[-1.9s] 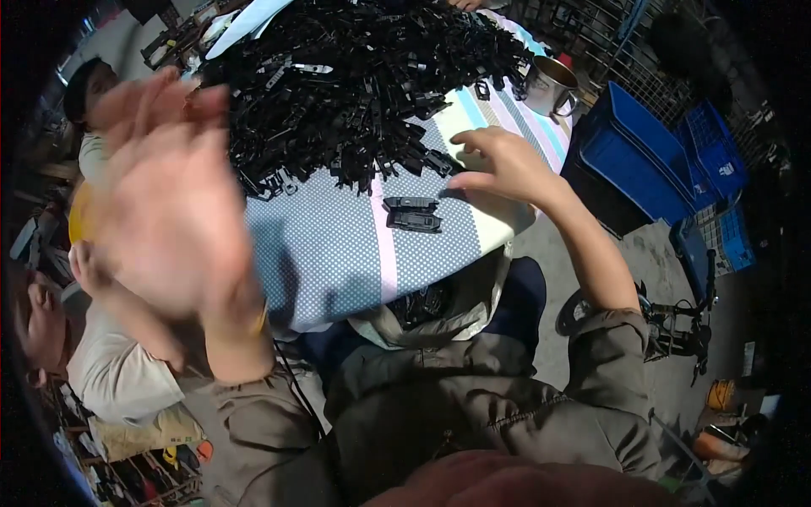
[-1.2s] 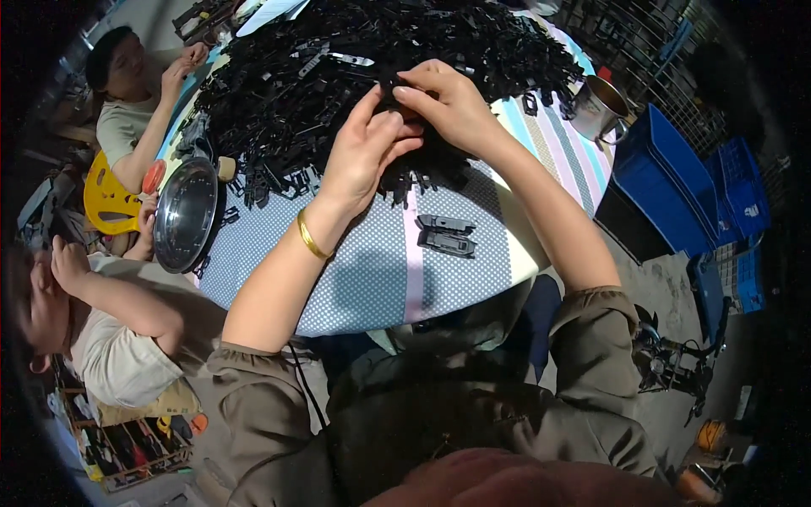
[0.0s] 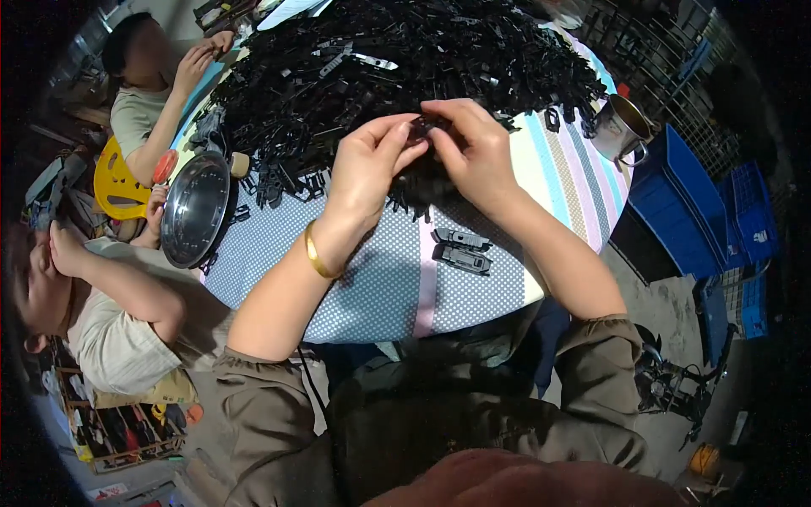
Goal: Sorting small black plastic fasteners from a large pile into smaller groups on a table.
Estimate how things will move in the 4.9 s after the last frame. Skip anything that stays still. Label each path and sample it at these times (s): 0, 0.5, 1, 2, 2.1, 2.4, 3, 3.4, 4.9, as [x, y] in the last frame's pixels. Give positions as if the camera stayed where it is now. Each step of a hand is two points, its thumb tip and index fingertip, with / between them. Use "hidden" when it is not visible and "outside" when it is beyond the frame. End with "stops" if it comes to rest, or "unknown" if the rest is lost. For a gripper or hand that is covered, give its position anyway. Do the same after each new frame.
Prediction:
black plastic fastener: hidden hidden [415, 130] [412, 137] [413, 138] [409, 128] [433, 139] [426, 136] [482, 280]
left hand: [401, 120]/[412, 115] [451, 214]/[434, 195] [395, 119]/[409, 119] [398, 131]/[407, 126] [400, 132]/[410, 126] [396, 121]/[409, 110] [404, 130]/[421, 127] [397, 129]/[413, 125] [441, 209]/[440, 199]
right hand: [434, 127]/[429, 106] [463, 88]/[474, 68] [443, 128]/[433, 111] [450, 145]/[432, 124] [447, 151]/[428, 129] [429, 145]/[418, 121] [548, 114]/[566, 112] [455, 139]/[441, 109] [448, 185]/[462, 164]

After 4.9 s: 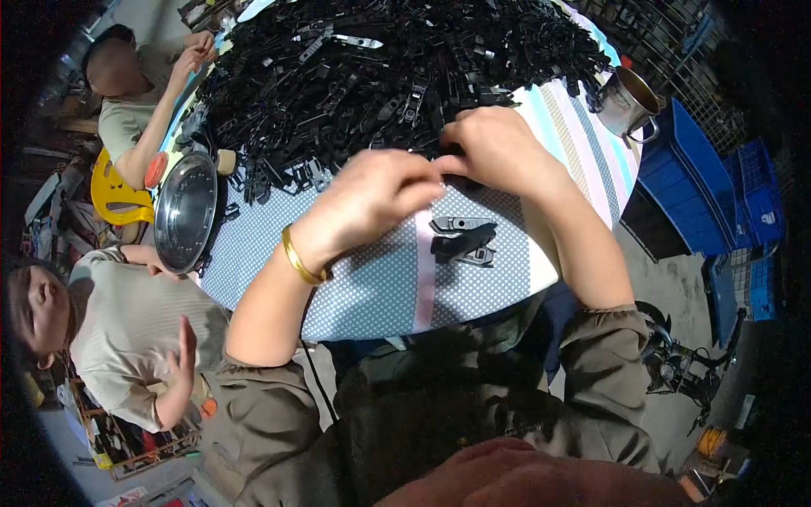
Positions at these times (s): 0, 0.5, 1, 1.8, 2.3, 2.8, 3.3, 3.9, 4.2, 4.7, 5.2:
black plastic fastener: hidden [382, 113] [364, 89] [408, 116] [409, 112] [416, 129] [404, 109] [398, 108] [402, 110] [483, 216] [505, 234]
black plastic fastener: hidden [401, 191] [401, 191] [401, 191] [401, 191] [401, 191] [401, 191] [401, 191] [401, 191] [401, 191] [413, 177]
left hand: [435, 196]/[434, 184] [402, 116]/[396, 103] [344, 85]/[355, 84] [387, 113]/[404, 107] [397, 113]/[400, 93] [402, 122]/[411, 108] [377, 109]/[389, 95] [389, 110]/[385, 90] [393, 107]/[394, 81] [472, 220]/[489, 191] [415, 188]/[423, 152]
right hand: [443, 168]/[458, 145] [458, 107]/[468, 92] [440, 154]/[417, 143] [425, 120]/[416, 97] [434, 99]/[421, 81] [505, 63]/[519, 65] [433, 87]/[427, 99] [425, 99]/[422, 106] [426, 105]/[414, 94] [483, 76]/[490, 77] [478, 76]/[482, 72]

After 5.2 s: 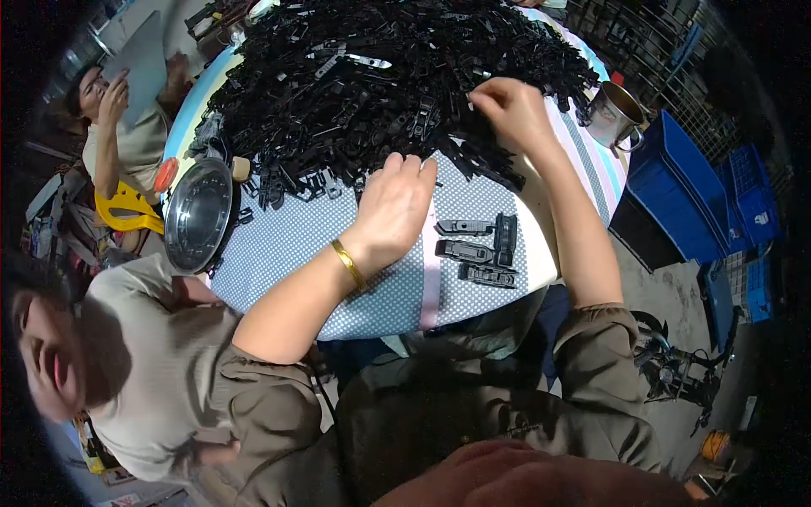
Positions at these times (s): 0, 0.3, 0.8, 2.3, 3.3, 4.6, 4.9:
black plastic fastener: [424, 181] [429, 176] [424, 178] [434, 182] [418, 158] [419, 137] [397, 120]
left hand: [421, 197]/[428, 164] [427, 184]/[428, 165] [437, 178]/[436, 168] [441, 186]/[443, 175] [434, 163]/[429, 138] [406, 125]/[412, 129] [374, 111]/[379, 114]
right hand: [478, 96]/[481, 92] [520, 84]/[522, 81] [519, 107]/[506, 94] [540, 81]/[545, 79] [483, 87]/[468, 65] [446, 120]/[446, 128] [438, 111]/[446, 115]

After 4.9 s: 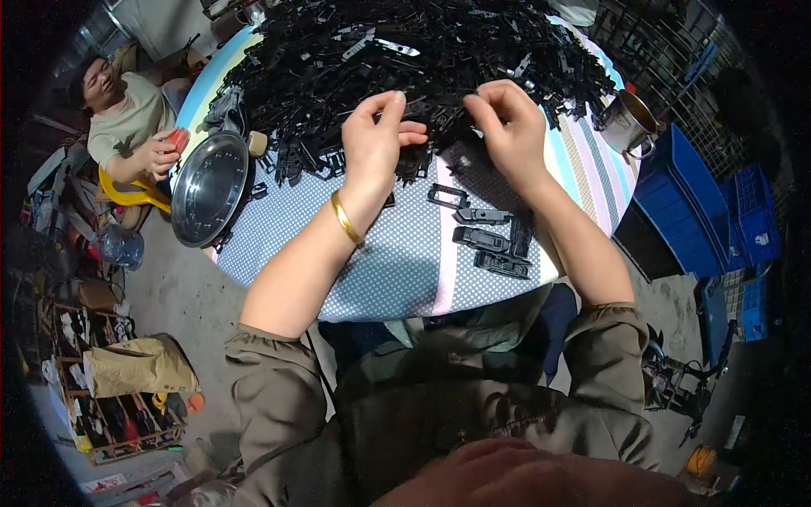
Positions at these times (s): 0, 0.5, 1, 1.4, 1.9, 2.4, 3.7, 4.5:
black plastic fastener: [428, 106] [437, 123] [441, 132] [420, 104] [441, 116] [435, 110] [466, 211] [466, 211]
black plastic fastener: hidden hidden hidden hidden hidden hidden [474, 121] [449, 122]
black rectangular plastic frame: [447, 196] [447, 196] [447, 196] [443, 193] [458, 109] [448, 111] hidden hidden
left hand: [403, 96]/[406, 100] [418, 101]/[425, 93] [433, 108]/[431, 92] [405, 94]/[398, 83] [422, 106]/[441, 105] [439, 113]/[437, 93] [468, 141]/[466, 128] [432, 116]/[438, 111]
right hand: [466, 103]/[473, 106] [451, 115]/[461, 119] [454, 126]/[474, 127] [441, 205]/[445, 176] [467, 120]/[460, 96] [462, 120]/[453, 97] [479, 113]/[472, 97] [462, 118]/[468, 84]

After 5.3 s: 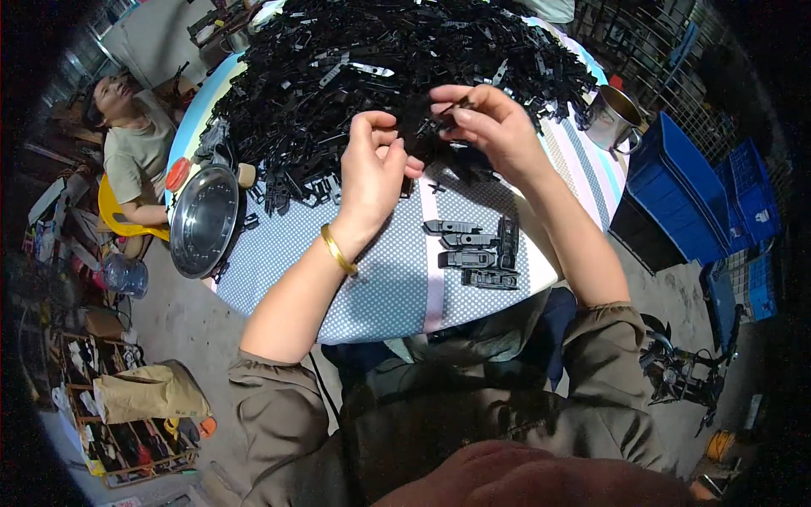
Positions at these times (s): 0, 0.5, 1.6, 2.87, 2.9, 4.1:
black plastic fastener: [441, 120] [429, 139] [421, 138] [443, 156] [443, 157] [431, 153]
left hand: [401, 141]/[393, 125] [416, 146]/[425, 135] [406, 138]/[414, 130] [419, 148]/[429, 141] [422, 151]/[433, 145] [413, 140]/[432, 139]
right hand: [454, 122]/[461, 112] [440, 145]/[422, 108] [445, 147]/[433, 126] [533, 83]/[535, 80] [530, 85]/[532, 81] [438, 125]/[433, 112]

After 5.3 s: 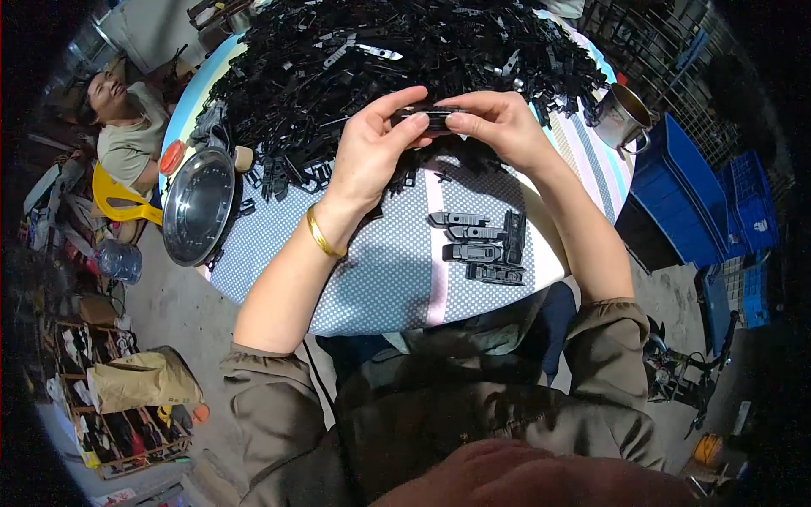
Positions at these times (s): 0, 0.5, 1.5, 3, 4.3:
black plastic fastener: [427, 119] [482, 212] stops
black plastic fastener: hidden [457, 151] [432, 134] [447, 164] [429, 128]
left hand: [425, 116]/[425, 92] [474, 210]/[482, 194] [431, 137]/[438, 137] [443, 134]/[459, 156] [417, 123]/[420, 113]
right hand: [451, 121]/[438, 107] [463, 160]/[479, 143] [528, 83]/[530, 80] [542, 58]/[553, 63] [446, 138]/[430, 115]

